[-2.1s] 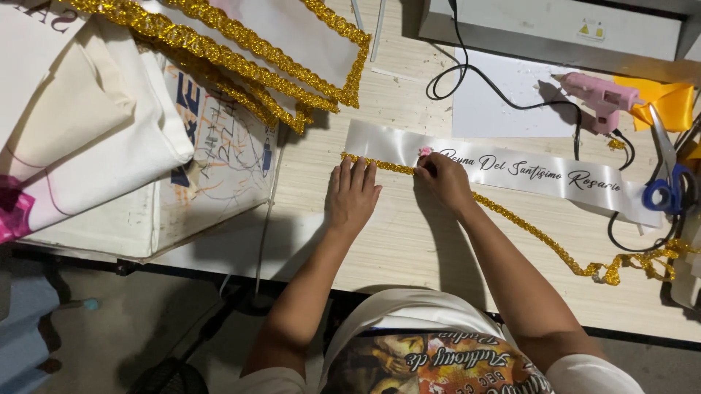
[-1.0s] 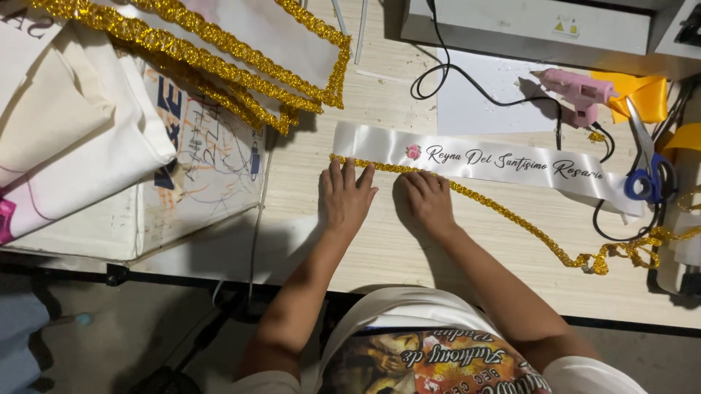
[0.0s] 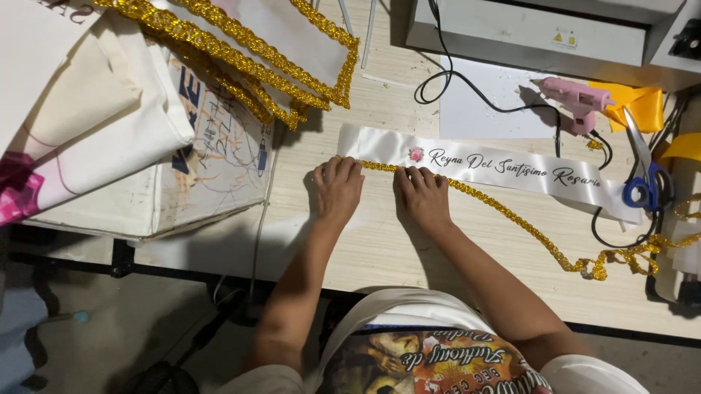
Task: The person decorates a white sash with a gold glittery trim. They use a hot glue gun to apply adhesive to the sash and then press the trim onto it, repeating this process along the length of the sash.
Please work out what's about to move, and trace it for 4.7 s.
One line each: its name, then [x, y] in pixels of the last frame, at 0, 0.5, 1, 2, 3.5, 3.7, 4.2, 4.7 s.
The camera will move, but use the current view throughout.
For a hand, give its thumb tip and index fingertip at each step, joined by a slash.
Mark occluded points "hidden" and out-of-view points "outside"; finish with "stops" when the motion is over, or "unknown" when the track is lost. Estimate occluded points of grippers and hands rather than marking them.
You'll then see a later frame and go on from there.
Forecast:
left hand: [363, 178]/[359, 164] [336, 174]/[326, 172] [342, 168]/[338, 159] [377, 189]/[380, 171] [364, 174]/[365, 161] [331, 166]/[331, 154] [356, 184]/[353, 167] [377, 190]/[367, 163]
right hand: [404, 189]/[401, 167] [405, 190]/[401, 168] [405, 190]/[403, 168] [414, 194]/[409, 171] [405, 194]/[403, 183] stops

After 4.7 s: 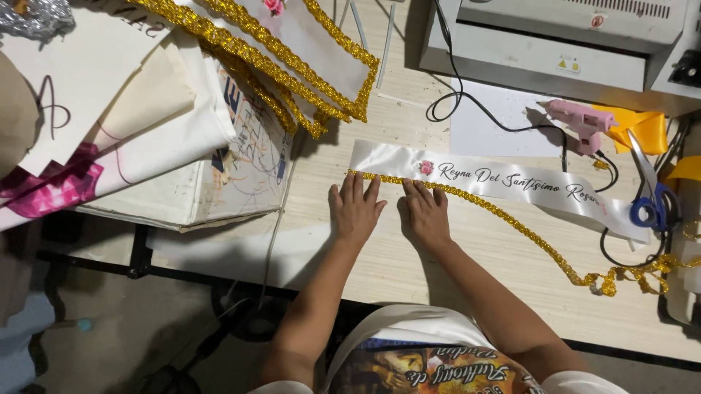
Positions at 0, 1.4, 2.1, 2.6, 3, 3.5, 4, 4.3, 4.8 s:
long gold glittery trim: [499, 212] [499, 212] [495, 227] [499, 226] [503, 254] [473, 254] [487, 248] [494, 235] [498, 216]
left hand: [385, 202]/[376, 176] [351, 175]/[350, 174] [394, 190]/[389, 186] [400, 191]/[395, 181] [459, 221]/[453, 218] [368, 195]/[369, 195] [405, 211]/[391, 188] [436, 209]/[436, 194] [433, 207]/[429, 191]
right hand: [405, 203]/[407, 195] [400, 209]/[404, 187] [477, 211]/[481, 209] [505, 236]/[510, 231] [458, 247]/[460, 241] [587, 276]/[584, 266] [465, 310]/[475, 304] [551, 223]/[540, 221] [573, 130]/[581, 123]

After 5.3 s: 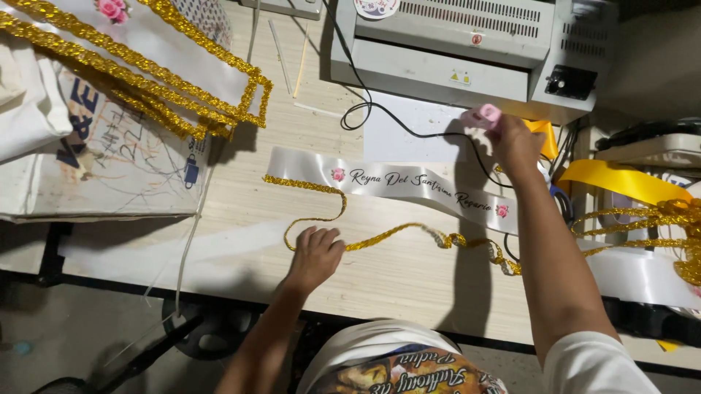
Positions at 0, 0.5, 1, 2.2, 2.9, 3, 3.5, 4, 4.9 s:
pink hot glue gun: [485, 119] [461, 136] [428, 168] [360, 177] [349, 175] [346, 176] [342, 173] [345, 173] [372, 177]
long gold glittery trim: [394, 230] [388, 222] [383, 224] [357, 224] [356, 224] [356, 222] [355, 217] stops
left hand: [342, 251]/[340, 244] [355, 210]/[348, 200] [321, 193]/[330, 185] [318, 181]/[317, 177] [310, 186]/[318, 184] [311, 185]/[318, 183] [312, 184]/[318, 183] [312, 185]/[319, 183] [326, 194]/[317, 183]
right hand: [485, 133]/[494, 123] [459, 151]/[458, 132] [437, 176]/[434, 174] [369, 183]/[371, 178] [357, 180]/[360, 179] [354, 180]/[358, 179] [350, 179]/[357, 178] [354, 179]/[361, 179] [381, 184]/[386, 187]

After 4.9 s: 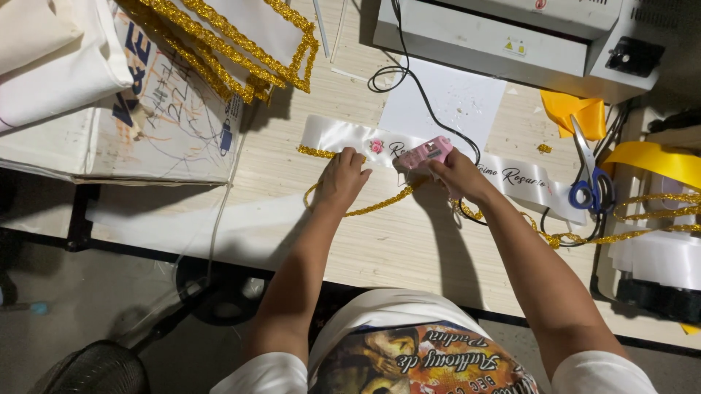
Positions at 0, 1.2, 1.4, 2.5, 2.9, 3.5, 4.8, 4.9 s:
pink hot glue gun: [428, 156] [468, 169] [471, 170] [541, 123] [526, 111] stops
long gold glittery trim: [402, 195] [427, 203] [430, 207] [461, 235] [463, 236] [461, 203] [478, 195] [476, 196]
left hand: [369, 172]/[360, 160] [371, 181]/[361, 159] [371, 181]/[362, 159] [412, 237]/[421, 231] [430, 245]/[429, 229] [339, 162]/[334, 145] [313, 141]/[297, 133] [319, 153]/[304, 146]
right hand: [430, 164]/[432, 167] [466, 174]/[466, 177] [470, 178]/[473, 178] [530, 139]/[536, 124] [526, 131]/[533, 113] [401, 185]/[400, 176] [423, 186]/[426, 179] [423, 187]/[427, 181]

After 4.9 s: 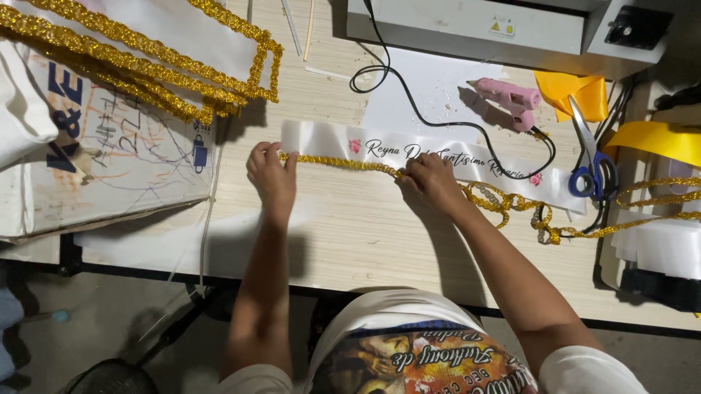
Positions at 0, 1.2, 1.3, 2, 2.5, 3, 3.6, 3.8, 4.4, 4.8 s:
left hand: [294, 154]/[278, 147] [283, 151]/[277, 149] [282, 153]/[276, 150] [285, 146]/[288, 144] [339, 177]/[340, 155] [343, 181]/[343, 156] [342, 181]/[343, 156] [341, 180]/[343, 157] [340, 179]/[339, 154] [339, 179]/[335, 153]
right hand: [404, 181]/[409, 175] [402, 182]/[403, 174] [402, 183]/[405, 176] [399, 181]/[401, 174] [406, 178]/[409, 174] [414, 160]/[414, 158] [423, 164]/[424, 164] [424, 169]/[423, 170] [420, 170]/[420, 166] [424, 173]/[415, 160]

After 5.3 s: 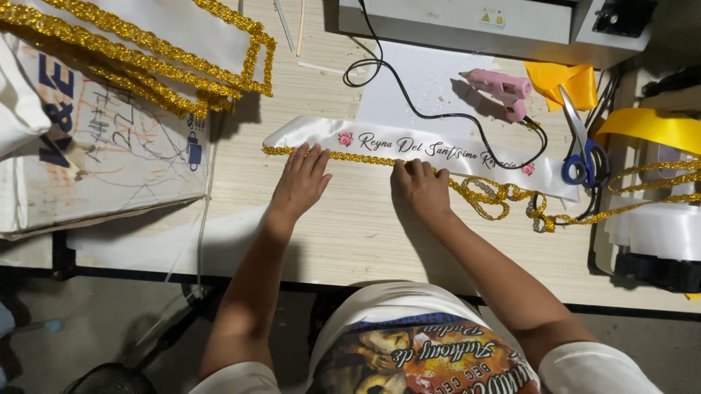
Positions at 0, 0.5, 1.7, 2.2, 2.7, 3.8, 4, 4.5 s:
left hand: [331, 176]/[326, 150] [332, 182]/[337, 158] [332, 180]/[332, 155] [353, 189]/[352, 163] [352, 184]/[351, 160] [271, 145]/[265, 141] [270, 158]/[266, 145] [268, 147]/[267, 138]
right hand: [413, 182]/[400, 159] [407, 176]/[400, 150] [360, 185]/[357, 163] [356, 186]/[356, 164] [383, 183]/[385, 163] [378, 188]/[381, 165] stops

